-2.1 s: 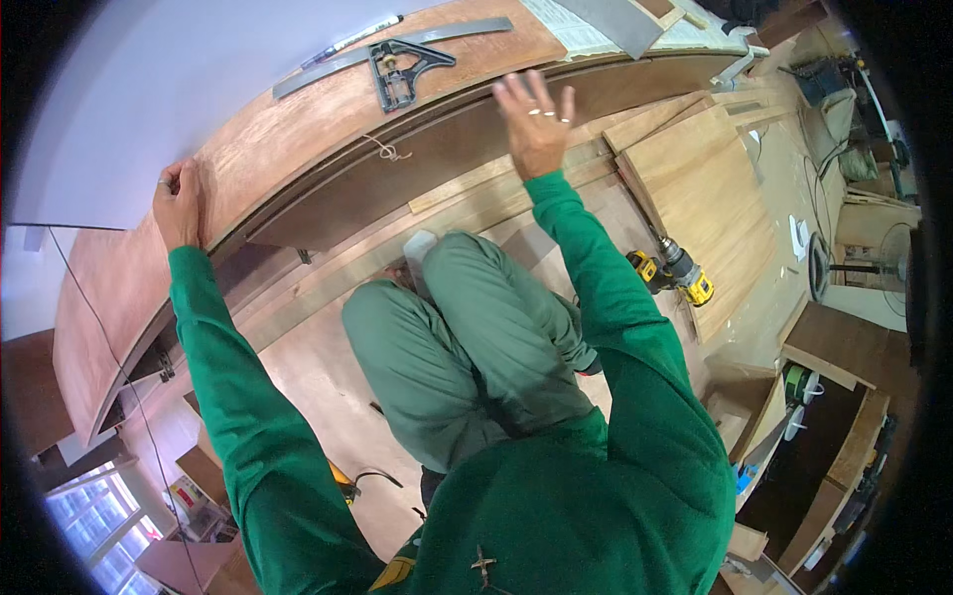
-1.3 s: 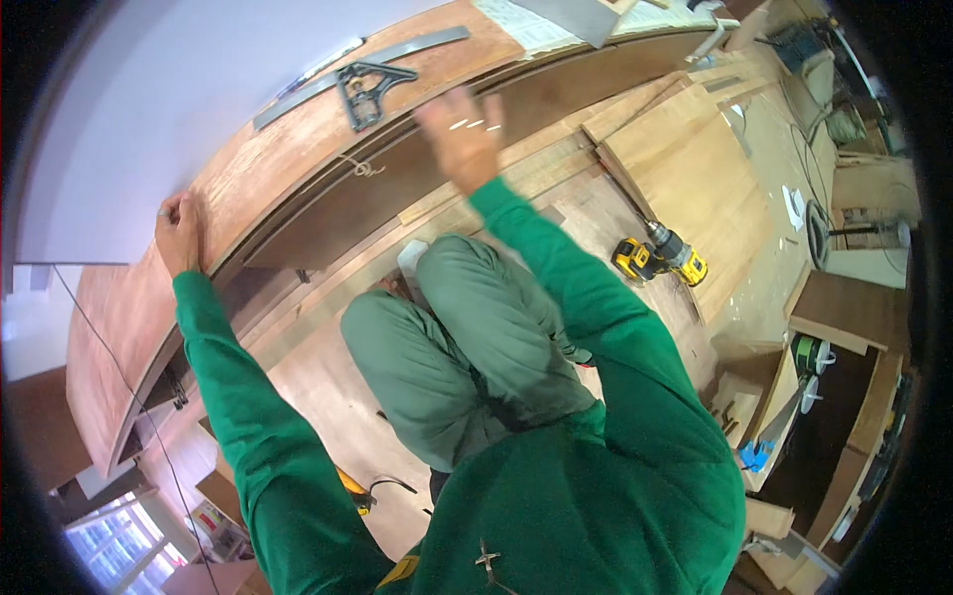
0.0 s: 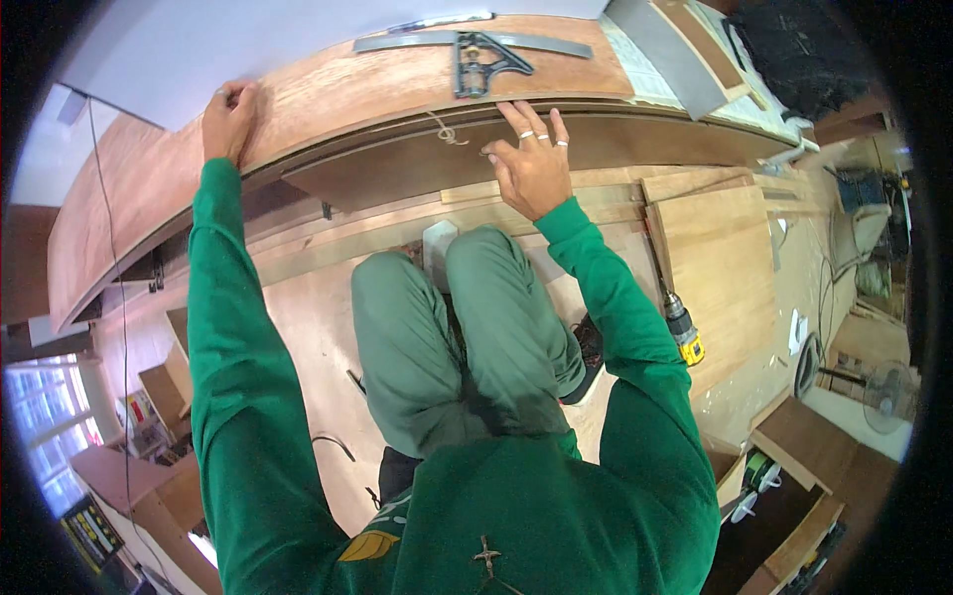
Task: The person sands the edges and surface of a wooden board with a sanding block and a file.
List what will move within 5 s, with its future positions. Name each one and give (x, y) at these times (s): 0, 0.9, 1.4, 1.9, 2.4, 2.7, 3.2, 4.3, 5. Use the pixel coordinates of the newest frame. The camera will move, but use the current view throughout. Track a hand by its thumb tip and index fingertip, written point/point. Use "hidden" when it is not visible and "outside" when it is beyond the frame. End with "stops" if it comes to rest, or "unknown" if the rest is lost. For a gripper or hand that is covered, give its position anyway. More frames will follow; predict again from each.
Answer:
flat steel blade with tape-wrapped grip: hidden hidden (398, 393) (398, 393) (398, 393) (405, 394) (367, 420) (429, 163) (421, 156)
metal file with wooden handle: (357, 384) (357, 384) (357, 384) (357, 384) (373, 413) (366, 422) (345, 433) (353, 435) (353, 435)
folded dark gray sandpaper: hidden hidden (302, 263) (354, 354) (330, 325) (344, 354) stops
left hand: (250, 87)/(247, 89) (264, 80)/(255, 83) (265, 72)/(261, 75) (227, 236)/(227, 229) (398, 417)/(375, 420) (388, 426)/(374, 426) (362, 420)/(347, 422) (419, 153)/(430, 144) (409, 139)/(422, 138)
right hand: (496, 161)/(489, 154) (402, 185)/(408, 179) (303, 254)/(299, 248) (334, 350)/(336, 343) (345, 362)/(338, 340) (386, 397)/(377, 367) (381, 401)/(372, 387) (453, 202)/(434, 134) (446, 185)/(425, 125)

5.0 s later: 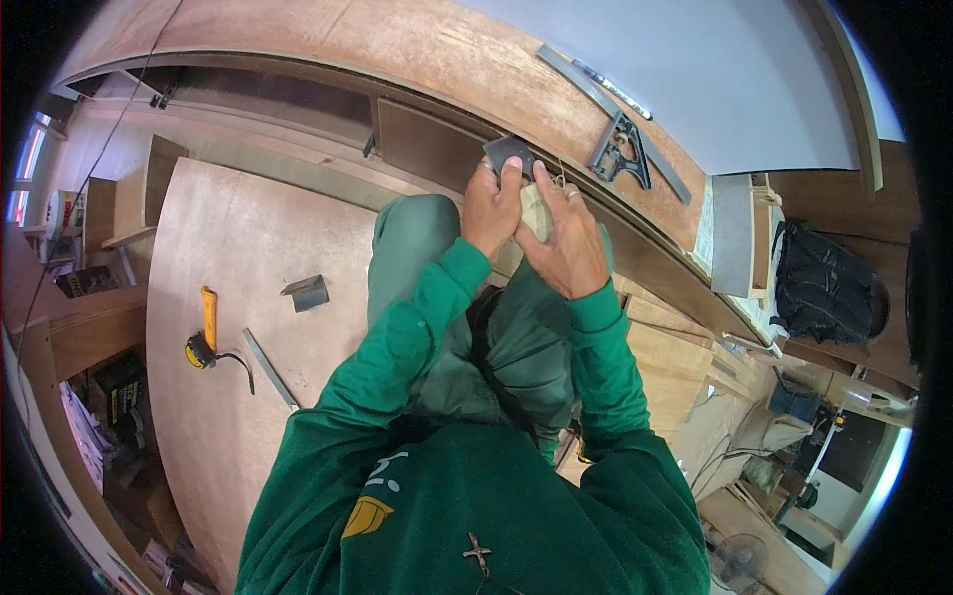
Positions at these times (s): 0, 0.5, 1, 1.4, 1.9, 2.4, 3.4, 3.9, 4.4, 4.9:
flat steel blade with tape-wrapped grip: (523, 186) (521, 181) (521, 184) (522, 180) (513, 183) (512, 183) (499, 175) (494, 173) (490, 165) (481, 160)
left hand: (516, 160)/(523, 165) (515, 154)/(522, 164) (516, 155)/(527, 164) (517, 149)/(527, 160) (508, 157)/(517, 162) (509, 149)/(514, 159) (496, 146)/(505, 155) (490, 141)/(497, 149) (484, 135)/(494, 143) (476, 131)/(485, 141)
right hand: (522, 223)/(543, 163) (518, 218)/(542, 160) (513, 220)/(542, 164) (509, 213)/(541, 160) (499, 219)/(531, 163) (498, 215)/(532, 161) (490, 211)/(522, 157) (483, 205)/(518, 150) (478, 199)/(510, 143) (469, 195)/(501, 139)

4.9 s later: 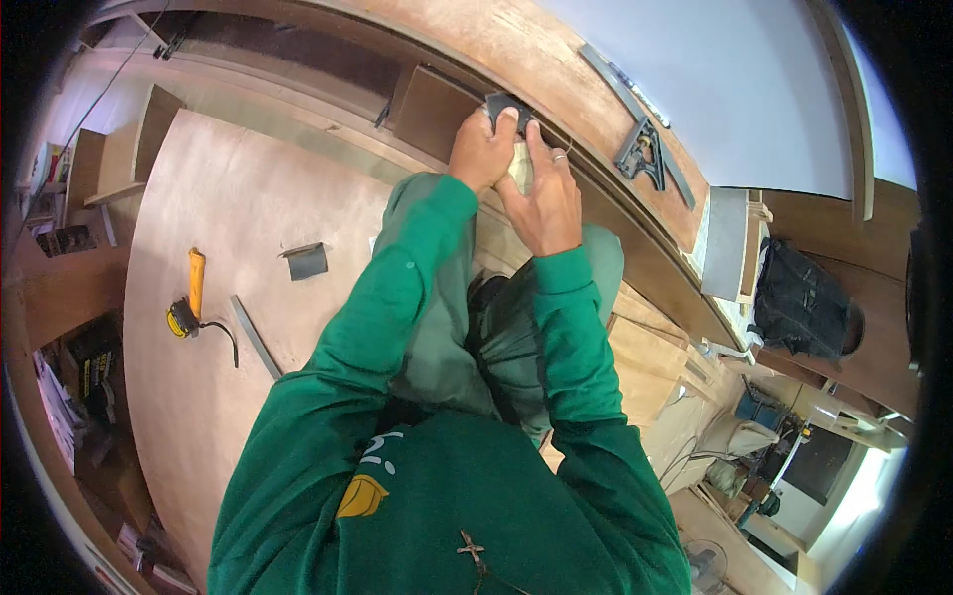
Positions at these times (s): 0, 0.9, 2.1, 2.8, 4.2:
flat steel blade with tape-wrapped grip: (515, 144) (503, 136) (482, 126) (477, 123) (458, 111)
left hand: (510, 116)/(514, 127) (496, 105)/(506, 116) (476, 94)/(486, 108) (470, 91)/(477, 103) (451, 79)/(459, 94)
right hand: (499, 176)/(536, 127) (485, 166)/(522, 117) (467, 159)/(505, 107) (455, 154)/(497, 101) (438, 140)/(481, 86)

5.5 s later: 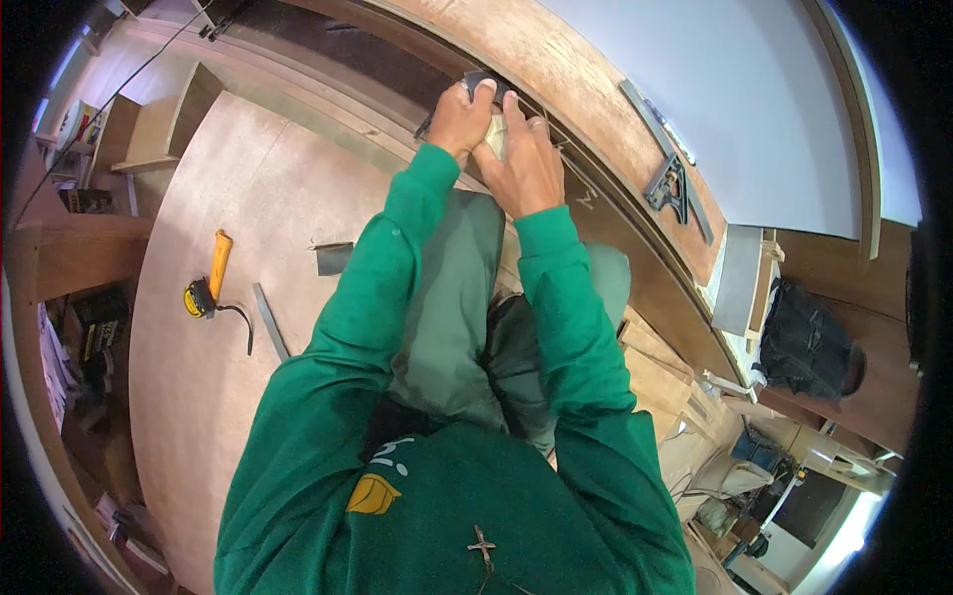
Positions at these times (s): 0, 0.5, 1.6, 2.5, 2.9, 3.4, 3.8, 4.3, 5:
flat steel blade with tape-wrapped grip: (491, 116) (487, 113) (474, 111) (466, 104) (465, 98) (465, 101) (505, 162) (488, 138) (460, 102)
left hand: (490, 83)/(497, 97) (485, 80)/(496, 97) (471, 79)/(484, 94) (464, 69)/(472, 82) (465, 65)/(473, 79) (466, 69)/(476, 85) (474, 65)/(461, 73) (429, 63)/(446, 75) (453, 68)/(462, 77)
right hand: (473, 143)/(514, 95) (471, 138)/(510, 95) (459, 141)/(495, 92) (450, 135)/(487, 84) (451, 129)/(485, 81) (455, 129)/(484, 79) (494, 194)/(522, 143) (482, 174)/(507, 118) (451, 125)/(477, 76)

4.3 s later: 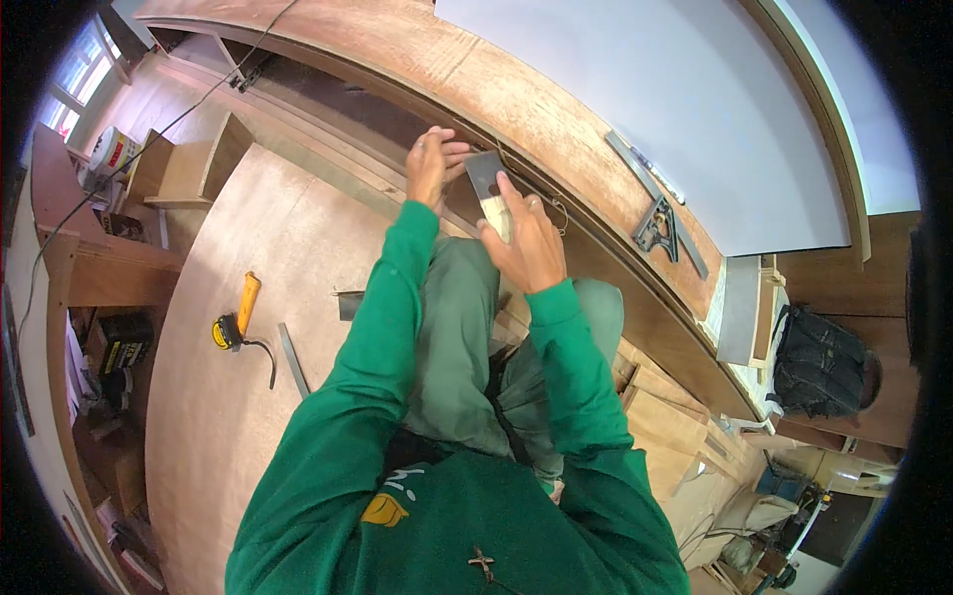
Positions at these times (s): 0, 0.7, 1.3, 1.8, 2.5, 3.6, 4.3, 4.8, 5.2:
flat steel blade with tape-wrapped grip: (490, 193) (465, 161) (457, 157) (452, 151) (443, 146) (431, 142) (423, 136) (420, 137) (416, 134)
left hand: (438, 126)/(454, 135) (458, 129)/(468, 137) (456, 127)/(469, 137) (449, 121)/(463, 134) (440, 113)/(452, 123) (428, 109)/(441, 118) (420, 101)/(431, 110) stops
right hand: (485, 226)/(506, 175) (457, 182)/(479, 137) (447, 181)/(474, 136) (444, 176)/(469, 129) (435, 170)/(458, 122) (421, 165)/(448, 116) (414, 160)/(437, 110) (408, 156)/(433, 109) (402, 150)/(428, 106)

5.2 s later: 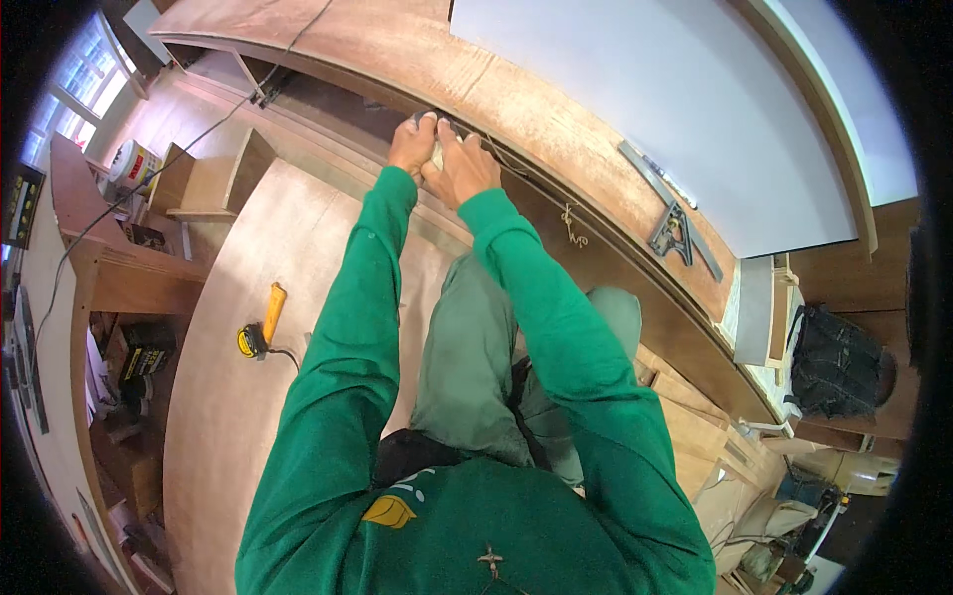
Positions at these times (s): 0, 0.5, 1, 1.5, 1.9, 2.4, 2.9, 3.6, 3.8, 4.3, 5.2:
flat steel blade with tape-wrapped grip: (435, 149) (373, 297) (375, 365) (372, 372) (372, 372) (372, 372) (372, 372) (354, 378) (337, 379) stops
metal file with wooden handle: (316, 350) (316, 350) (316, 350) (316, 350) (316, 350) (315, 370) (303, 359) (582, 240) (569, 259) (568, 267) (443, 127)
folded dark gray sandpaper: (391, 276) (391, 276) (391, 276) (391, 276) (391, 276) (391, 276) (391, 276) (391, 276) (391, 276) (272, 266) (267, 258)
thin curled wood shaving: (573, 232) (570, 230) (381, 128) (415, 194) stops
left hand: (432, 114)/(441, 123) (362, 253)/(367, 266) (366, 327)/(364, 335) (338, 336)/(331, 330) (343, 301)/(340, 289) (326, 384)/(314, 381) (323, 394)/(315, 384) (359, 389)/(359, 367) (381, 338)/(383, 318) (319, 273)/(320, 254) (329, 271)/(328, 253)
right hand: (422, 164)/(445, 121) (479, 178)/(488, 164) (324, 171)/(356, 133) (459, 206)/(463, 183) (495, 190)/(521, 150) (477, 205)/(480, 166) (362, 317)/(362, 283) (603, 204)/(582, 184) (587, 219)/(570, 199) (565, 236)/(562, 209) (458, 188)/(471, 150)

